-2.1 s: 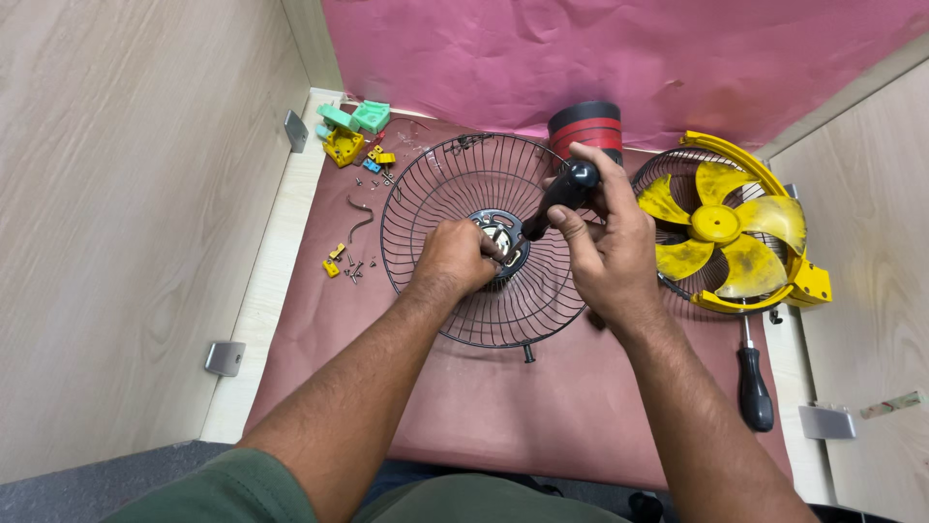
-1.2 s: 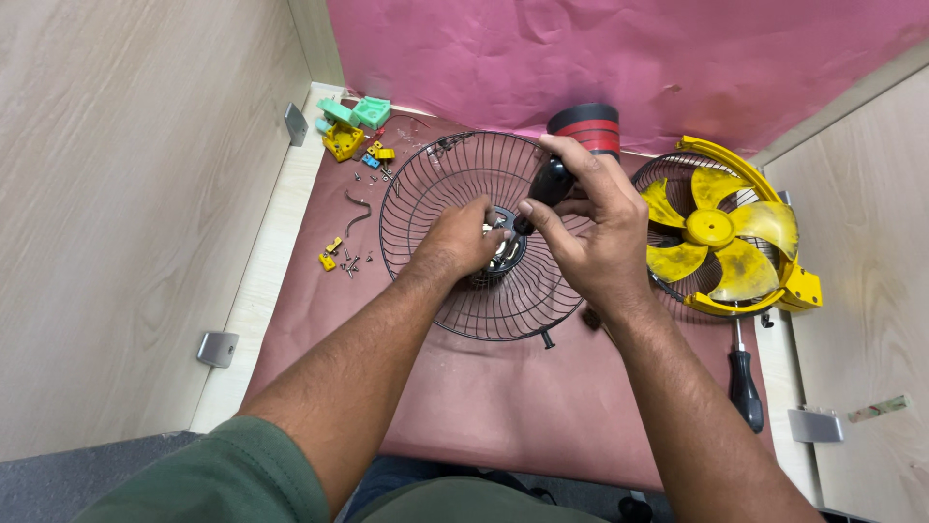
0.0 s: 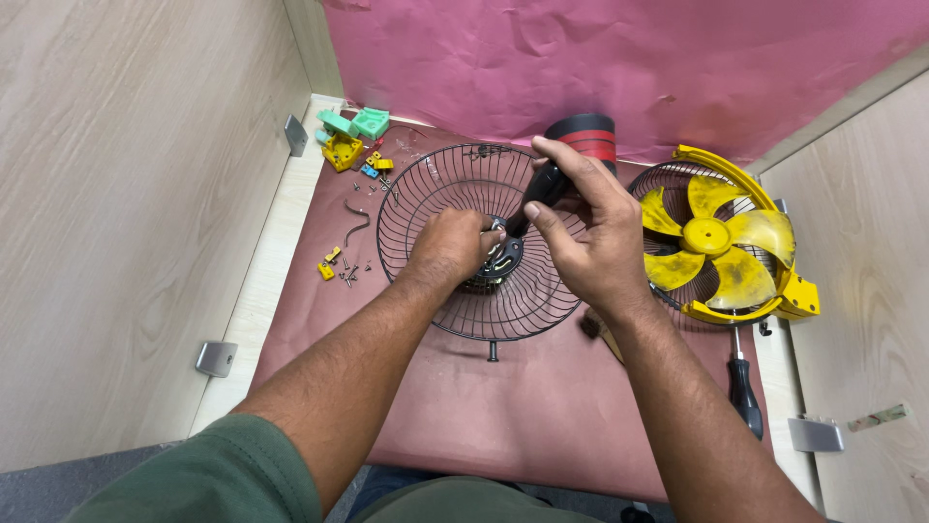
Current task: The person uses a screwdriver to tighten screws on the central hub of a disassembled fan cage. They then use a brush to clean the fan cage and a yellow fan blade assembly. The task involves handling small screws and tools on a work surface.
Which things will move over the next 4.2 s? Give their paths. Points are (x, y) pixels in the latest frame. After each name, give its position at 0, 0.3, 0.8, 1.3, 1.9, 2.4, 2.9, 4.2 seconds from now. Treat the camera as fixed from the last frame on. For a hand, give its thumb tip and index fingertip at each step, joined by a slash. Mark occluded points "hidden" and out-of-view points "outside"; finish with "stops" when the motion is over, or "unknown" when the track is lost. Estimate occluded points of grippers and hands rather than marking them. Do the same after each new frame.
right hand: (526, 207)/(539, 140) (544, 212)/(549, 141) (544, 198)/(554, 129) (538, 195)/(553, 142) (546, 202)/(556, 134) (547, 203)/(552, 134) (532, 206)/(542, 136) (534, 197)/(548, 139)

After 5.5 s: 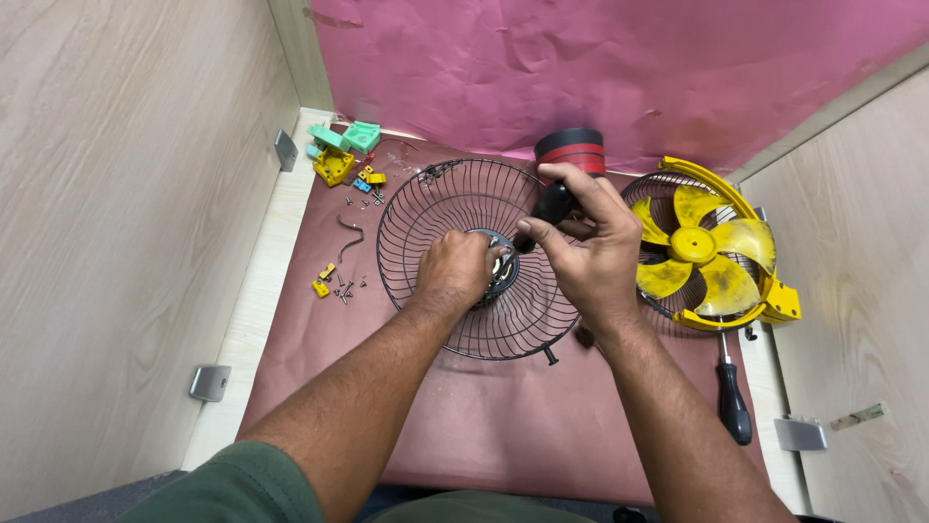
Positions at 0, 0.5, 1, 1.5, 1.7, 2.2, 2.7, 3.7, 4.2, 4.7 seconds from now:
right hand: (521, 225)/(543, 169) (527, 235)/(529, 173) (523, 220)/(543, 162) (534, 236)/(547, 172) (533, 227)/(554, 164) (525, 224)/(538, 150) (519, 223)/(525, 153) (515, 223)/(528, 163) (524, 210)/(562, 156) (522, 223)/(530, 161)

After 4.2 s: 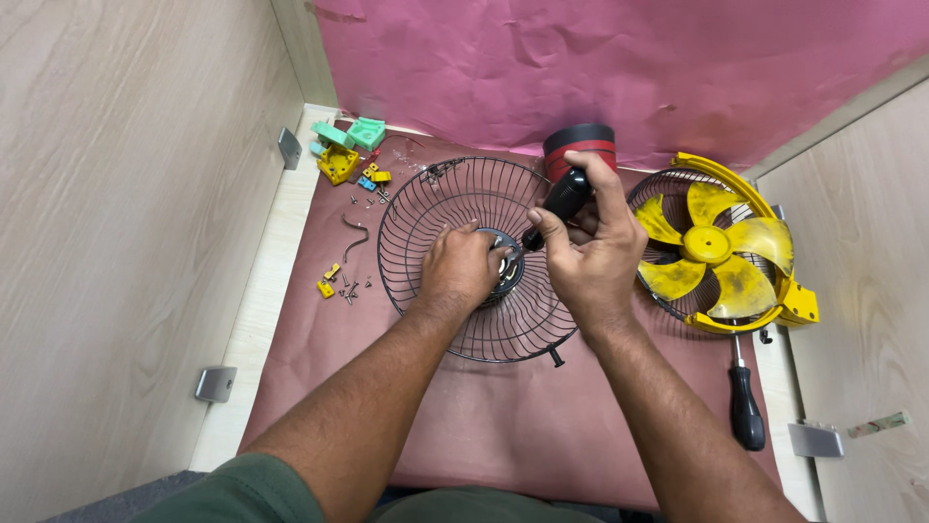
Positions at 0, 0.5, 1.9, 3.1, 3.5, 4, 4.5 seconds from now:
black-handled screwdriver: (552, 214) (540, 210) (550, 209) (544, 206) (568, 223) (685, 298) (625, 308)
left hand: (509, 253)/(493, 245) (508, 249)/(491, 243) (507, 251)/(489, 243) (506, 251)/(488, 246) (508, 250)/(490, 250) (499, 264)/(489, 235) (378, 290)/(375, 263)
right hand: (531, 209)/(572, 152) (529, 222)/(539, 158) (539, 217)/(560, 156) (530, 208)/(548, 152) (555, 229)/(585, 168) (688, 307)/(721, 297) (623, 329)/(645, 313)

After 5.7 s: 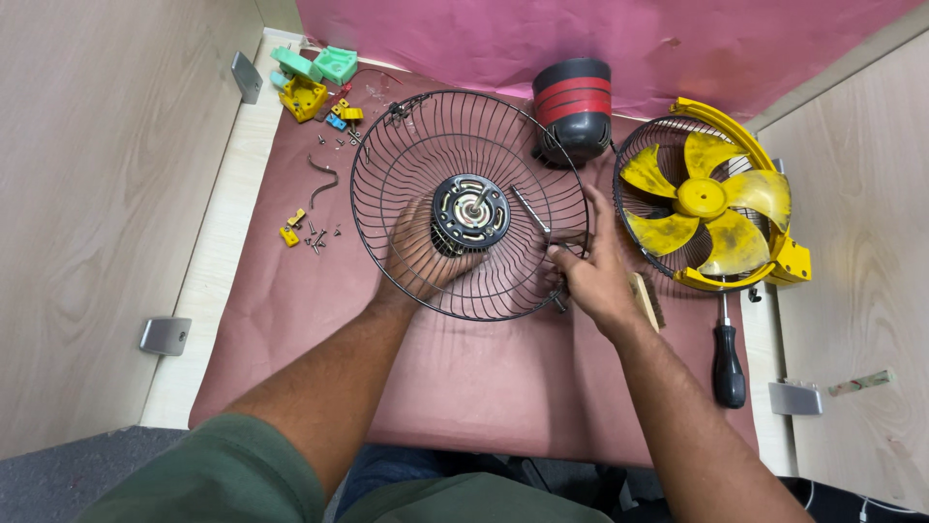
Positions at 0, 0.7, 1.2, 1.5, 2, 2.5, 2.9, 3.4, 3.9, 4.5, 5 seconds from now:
wooden brush: (649, 315) (655, 350) stops
small metal screw: hidden hidden hidden hidden hidden hidden hidden (312, 235) (443, 184) (464, 203) (456, 198)
left hand: (492, 259)/(470, 194) (498, 256)/(468, 189) (487, 269)/(455, 198) (451, 274)/(424, 232) (336, 260)/(320, 233) (321, 261)/(305, 239) (323, 258)/(304, 241) (315, 236)/(310, 231) (438, 187)/(440, 169) (458, 203)/(463, 196) (452, 197)/(462, 186)
right hand: (554, 256)/(584, 190) (555, 261)/(575, 191) (547, 258)/(567, 193) (546, 255)/(562, 200) (563, 237)/(596, 217) (556, 263)/(591, 233) (557, 274)/(591, 241) stops

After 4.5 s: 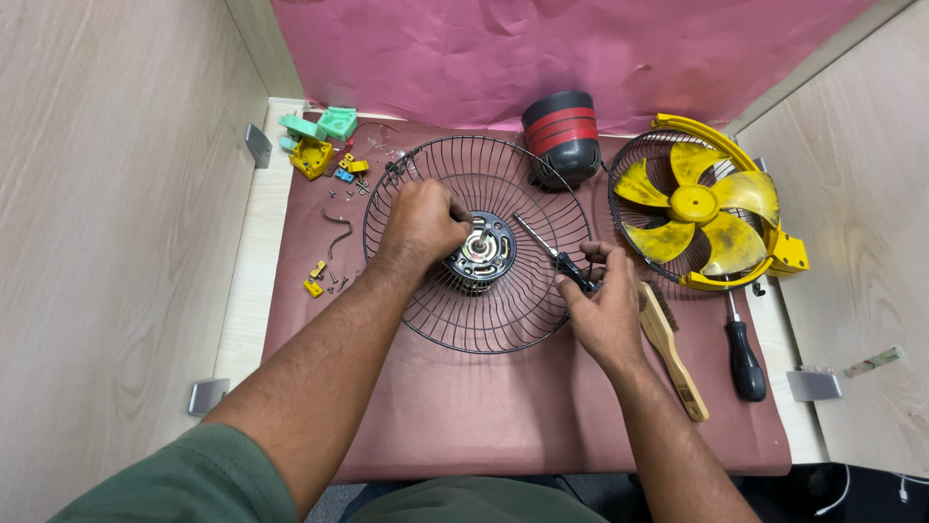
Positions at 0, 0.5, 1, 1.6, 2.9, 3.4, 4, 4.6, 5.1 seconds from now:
black-handled screwdriver: (570, 270) (571, 270) (571, 270) (571, 271) (575, 273) (571, 269) (668, 203) (506, 123) (473, 141)
left hand: (465, 229)/(469, 221) (459, 224)/(467, 212) (457, 230)/(465, 218) (459, 237)/(463, 218) (465, 231)/(446, 204) (456, 235)/(461, 212) (460, 230)/(458, 224) stops
right hand: (560, 283)/(588, 250) (562, 282)/(590, 249) (561, 282)/(590, 246) (563, 281)/(592, 245) (632, 247)/(633, 248) (571, 296)/(593, 277) (646, 211)/(715, 188) (513, 137)/(546, 49) (482, 158)/(488, 80)

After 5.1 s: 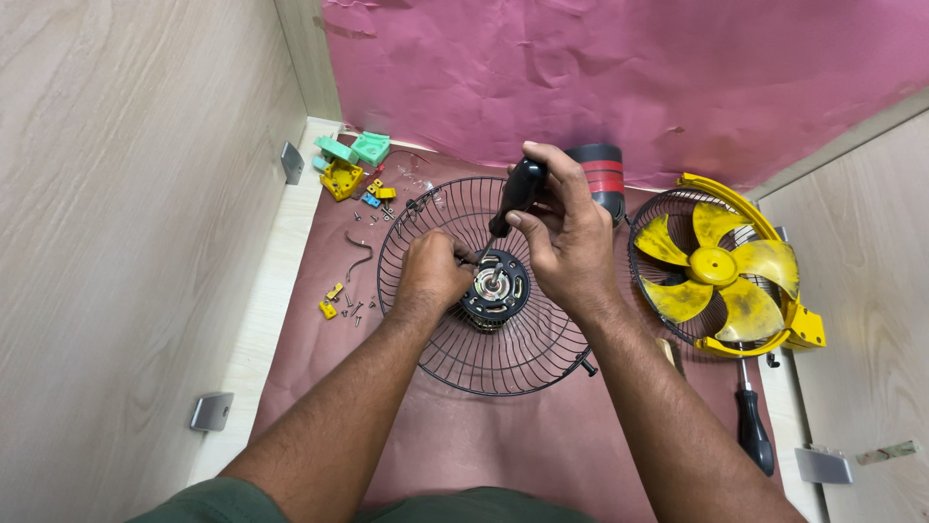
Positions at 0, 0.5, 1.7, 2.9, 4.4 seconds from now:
right hand: (515, 214)/(531, 146) (496, 197)/(511, 125) (501, 200)/(502, 144) (511, 191)/(505, 137) (487, 200)/(497, 139)

